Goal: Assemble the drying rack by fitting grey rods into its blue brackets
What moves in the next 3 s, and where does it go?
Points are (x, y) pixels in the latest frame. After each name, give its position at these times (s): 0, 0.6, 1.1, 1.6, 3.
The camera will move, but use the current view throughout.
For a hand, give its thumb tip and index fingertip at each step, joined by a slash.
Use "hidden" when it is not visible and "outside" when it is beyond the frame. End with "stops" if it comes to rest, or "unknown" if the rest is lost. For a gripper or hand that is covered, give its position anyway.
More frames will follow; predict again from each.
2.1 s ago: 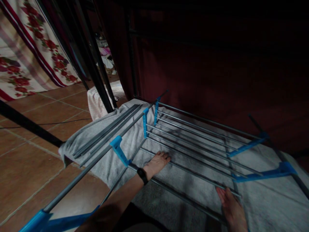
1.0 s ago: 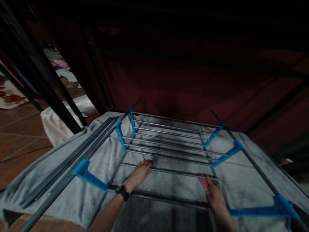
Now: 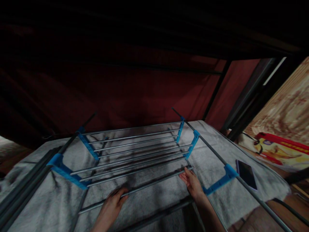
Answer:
right hand: (185, 170)/(187, 172) (188, 169)/(189, 169) (194, 161)/(194, 160) (202, 159)/(197, 159) (201, 160)/(198, 158)

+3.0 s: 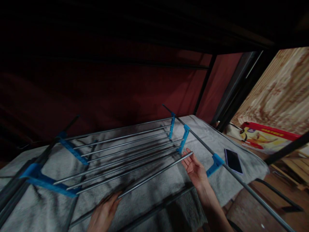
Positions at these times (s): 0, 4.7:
left hand: (119, 200)/(122, 193) (131, 200)/(132, 201)
right hand: (192, 154)/(189, 151) (180, 169)/(181, 167)

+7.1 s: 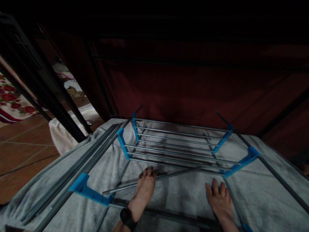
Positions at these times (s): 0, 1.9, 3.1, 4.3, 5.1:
grey metal rod: (162, 177) (168, 172) (171, 154) (176, 165) (179, 178)
left hand: (149, 181)/(156, 174) (165, 176)/(165, 170) (167, 156)/(168, 151) (165, 167)/(168, 165) (166, 179)/(169, 179)

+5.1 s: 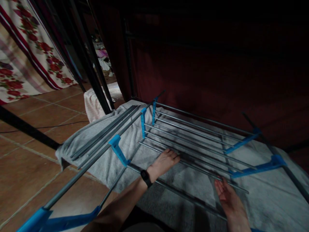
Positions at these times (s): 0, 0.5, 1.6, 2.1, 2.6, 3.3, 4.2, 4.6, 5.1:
grey metal rod: (186, 163) (181, 165) (181, 165) (183, 166) (184, 166) (182, 167) (180, 169) stops
left hand: (175, 160)/(178, 161) (172, 162)/(176, 163) (166, 161)/(170, 160) (165, 160)/(168, 161) (164, 160)/(169, 155) (158, 159)/(160, 149) (151, 150)/(150, 144) (151, 149)/(147, 145) (157, 151)/(155, 145)
right hand: (223, 181)/(223, 181) (215, 185)/(215, 182) (214, 186)/(213, 183) (215, 182)/(215, 183) (215, 184)/(215, 185) (216, 182)/(214, 182) stops

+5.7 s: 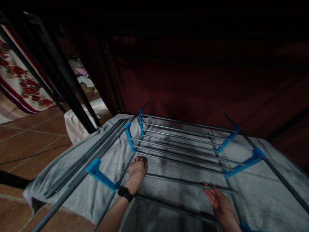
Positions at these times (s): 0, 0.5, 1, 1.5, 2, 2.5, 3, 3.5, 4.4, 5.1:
grey metal rod: (178, 180) (179, 181) (178, 181) (178, 179) (180, 176) (180, 174) (178, 172) (175, 169) (177, 164) (178, 159)
left hand: (144, 163)/(142, 159) (138, 153)/(133, 158) (137, 158)/(129, 154) (139, 159)/(135, 156) (150, 170)/(156, 166) (150, 166)/(156, 164) (151, 167)/(157, 164) (151, 166)/(155, 163) (152, 163)/(152, 161) (152, 162)/(152, 160)

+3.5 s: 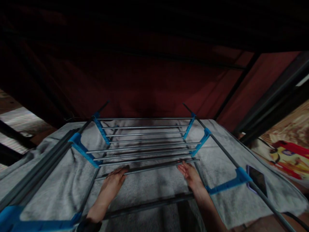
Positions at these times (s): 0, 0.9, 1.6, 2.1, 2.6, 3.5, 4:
grey metal rod: (150, 168) (149, 164) (149, 159) (150, 157) (147, 154) (143, 141) (153, 143)
left hand: (124, 175)/(128, 170) (122, 172)/(123, 170) (122, 171)/(122, 170) (122, 171)/(123, 168) (119, 165)/(119, 162) (114, 149)/(120, 143) (115, 150)/(123, 143)
right hand: (183, 163)/(184, 164) (194, 151)/(195, 154) (195, 139)/(196, 142) (196, 137)/(197, 140) (198, 137)/(197, 138) (197, 137)/(198, 137) (195, 143)/(194, 141)

